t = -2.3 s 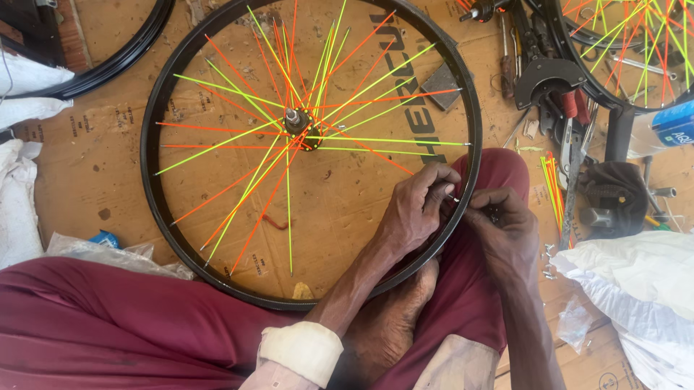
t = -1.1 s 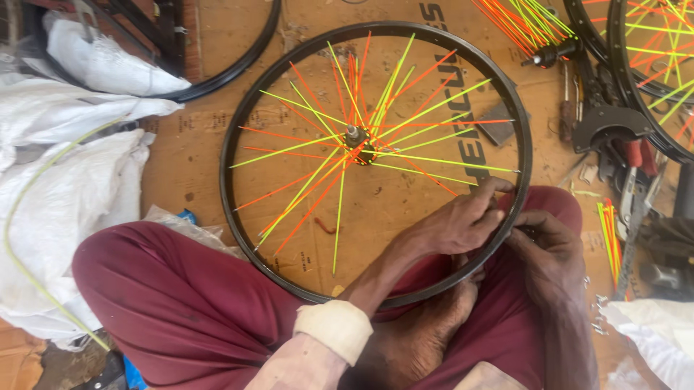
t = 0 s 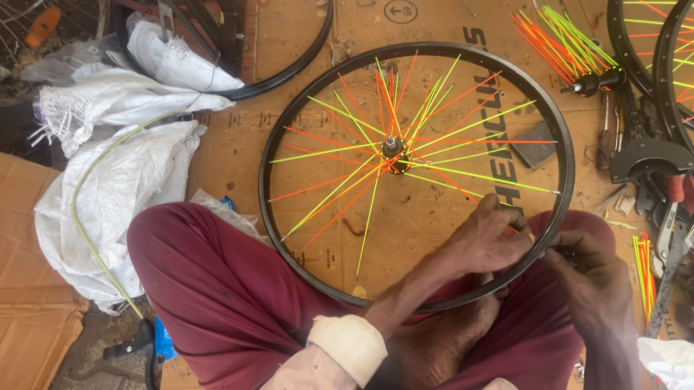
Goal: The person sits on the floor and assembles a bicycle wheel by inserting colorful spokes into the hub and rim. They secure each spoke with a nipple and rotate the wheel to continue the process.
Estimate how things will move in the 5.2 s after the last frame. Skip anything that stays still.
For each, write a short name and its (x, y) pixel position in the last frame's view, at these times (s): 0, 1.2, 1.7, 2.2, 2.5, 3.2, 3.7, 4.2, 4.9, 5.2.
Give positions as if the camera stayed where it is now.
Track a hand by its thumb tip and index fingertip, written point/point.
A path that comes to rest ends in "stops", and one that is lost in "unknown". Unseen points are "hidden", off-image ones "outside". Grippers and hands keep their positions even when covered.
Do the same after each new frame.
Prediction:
black bicycle wheel with neon spokes: (414, 173) (424, 186) (423, 188) (423, 190) (422, 193) (417, 195) (410, 195) (407, 194) (405, 192) (399, 194)
left hand: (530, 244)/(523, 236) (321, 101)/(296, 101) (305, 97)/(308, 98) (337, 58)/(337, 73) (339, 71)/(336, 76) (384, 67)/(370, 70) (410, 44)/(404, 64) (410, 54)/(410, 60) (383, 59)/(370, 49) (456, 75)/(452, 58)
right hand: (547, 254)/(547, 242) (556, 276)/(556, 265) (559, 275)/(557, 266) (561, 284)/(558, 278) (562, 284)/(561, 279) (553, 286)/(550, 286) (544, 291)/(540, 289) (546, 283)/(539, 280) (530, 262)/(528, 257) (527, 274)/(527, 266)

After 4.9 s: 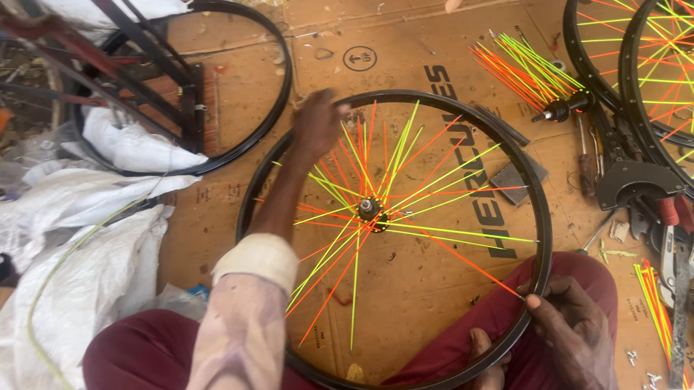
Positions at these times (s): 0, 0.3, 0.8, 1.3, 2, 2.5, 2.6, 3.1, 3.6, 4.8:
black bicycle wheel with neon spokes: (393, 236) (386, 240) (383, 241) (367, 229) (381, 222) stops
left hand: (350, 105)/(335, 96) (426, 110)/(419, 93) (413, 101)/(407, 99) (477, 203)/(468, 208) (516, 247)/(513, 222) (520, 256)/(519, 211) (518, 254)/(520, 216) (351, 255)/(337, 205) (352, 241)/(333, 220) (399, 263)/(388, 245)
right hand: (532, 300)/(530, 293) (532, 312)/(530, 302) (528, 306)/(523, 296) (519, 289)/(519, 278) (531, 279)/(529, 261) (536, 269)/(530, 257) (535, 268)/(531, 256) (562, 294)/(565, 275) (561, 297)/(560, 279) (531, 287)/(528, 286)

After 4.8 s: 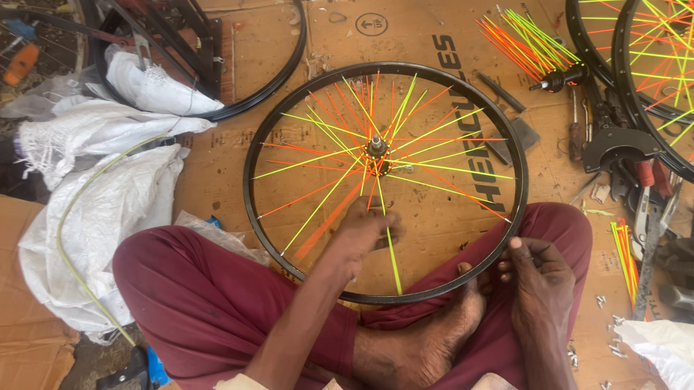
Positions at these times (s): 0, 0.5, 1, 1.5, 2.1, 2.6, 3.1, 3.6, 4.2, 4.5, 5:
black bicycle wheel with neon spokes: (384, 180) (385, 178) (385, 176) (371, 176) (371, 180) (371, 175) (373, 171) stops
handful of silver spoke nipples: hidden (531, 257) hidden hidden (540, 294) (532, 289) hidden hidden (522, 261) (519, 278) (513, 307)
left hand: (396, 218)/(387, 204) (411, 187)/(402, 187) (441, 209)/(411, 205) (460, 232)/(462, 219) (494, 259)/(504, 247) (496, 262)/(509, 235) (499, 248)/(501, 221) (490, 252)/(499, 222) (478, 286)/(476, 247) (488, 248)/(490, 243) (480, 260)/(478, 244)
right hand: (516, 243)/(514, 243) (513, 245)/(517, 244) (521, 233)/(530, 234) (531, 264)/(529, 256) (514, 290)/(522, 282) (505, 279)/(512, 268) (543, 278)/(539, 266) (535, 270)/(527, 266) (524, 268)/(521, 256) (505, 270)/(508, 262) (486, 288)/(493, 285)

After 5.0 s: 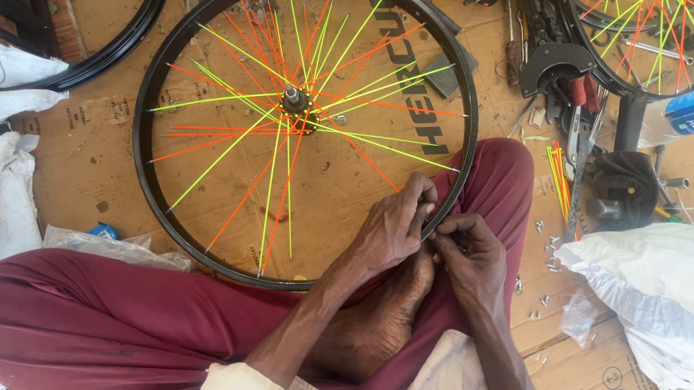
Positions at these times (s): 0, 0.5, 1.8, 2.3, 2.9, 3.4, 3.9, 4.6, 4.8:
black bicycle wheel with neon spokes: (304, 128) (306, 129) (307, 127) (306, 126) (318, 133) (319, 132) (321, 131) (303, 132) (304, 131)
left hand: (428, 209)/(425, 193) (427, 208)/(424, 194) (422, 215)/(442, 180) (427, 208)/(445, 174) (326, 163)/(323, 141) (322, 172)/(303, 150) (276, 87)/(309, 93) (319, 126)/(309, 125) (350, 150)/(346, 128)
right hand: (437, 234)/(443, 230) (436, 235)/(444, 229) (432, 227)/(433, 218) (444, 227)/(441, 224) (480, 211)/(475, 199) (437, 219)/(432, 215) (425, 212)/(422, 223) (447, 153)/(444, 159) (448, 151)/(448, 157)

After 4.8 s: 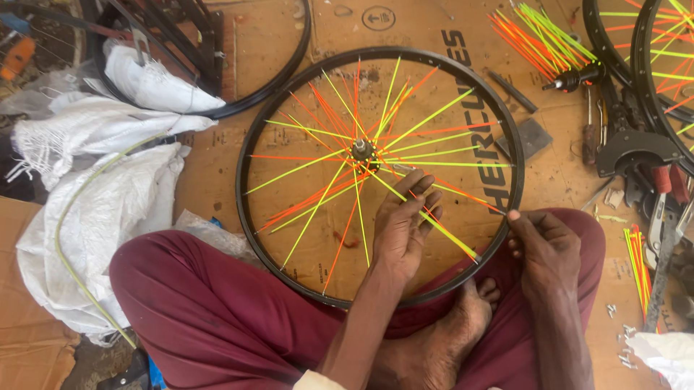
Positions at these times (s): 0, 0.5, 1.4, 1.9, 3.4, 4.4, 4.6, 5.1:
black bicycle wheel with neon spokes: (380, 175) (367, 174) (364, 177) (368, 174) (366, 169) stops
handful of silver spoke nipples: hidden hidden (524, 291) (524, 289) (526, 261) hidden hidden hidden
left hand: (419, 198)/(418, 179) (434, 210)/(401, 199) (476, 260)/(490, 245) (489, 266)/(491, 235) (496, 214)/(491, 199) (468, 250)/(479, 240) (467, 249)/(478, 240) (477, 261)/(491, 229)
right hand: (514, 215)/(514, 221) (522, 228)/(520, 227) (501, 283)/(510, 278) (500, 277)/(506, 266) (530, 262)/(523, 251) (489, 279)/(495, 276) (488, 280)/(494, 277) (485, 270)/(491, 266)

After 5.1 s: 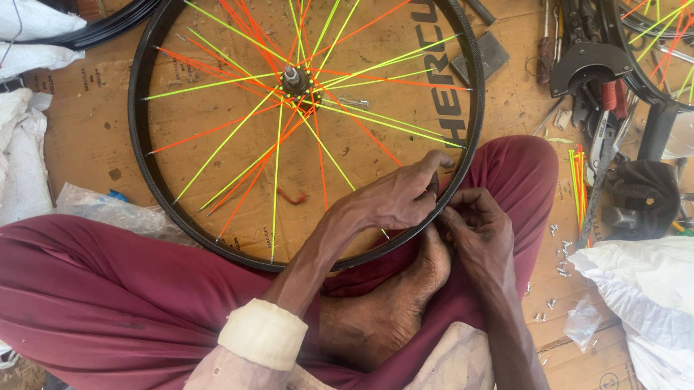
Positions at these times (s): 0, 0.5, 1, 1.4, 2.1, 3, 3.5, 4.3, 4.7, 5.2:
black bicycle wheel with neon spokes: (306, 105) (294, 105) (308, 103) (317, 114) outside outside outside outside outside (311, 41)
left hand: (434, 198)/(446, 163) (427, 186)/(432, 163) (426, 189)/(437, 151) (446, 222)/(441, 174) unknown
right hand: (441, 207)/(447, 201) (547, 264)/(554, 251) (505, 264)/(516, 247) (521, 224)/(520, 221) (501, 197)/(505, 188) (320, 77)/(313, 51) (324, 84)/(325, 54) (345, 78)/(340, 52) (329, 58)/(338, 49) (332, 52)/(319, 14)

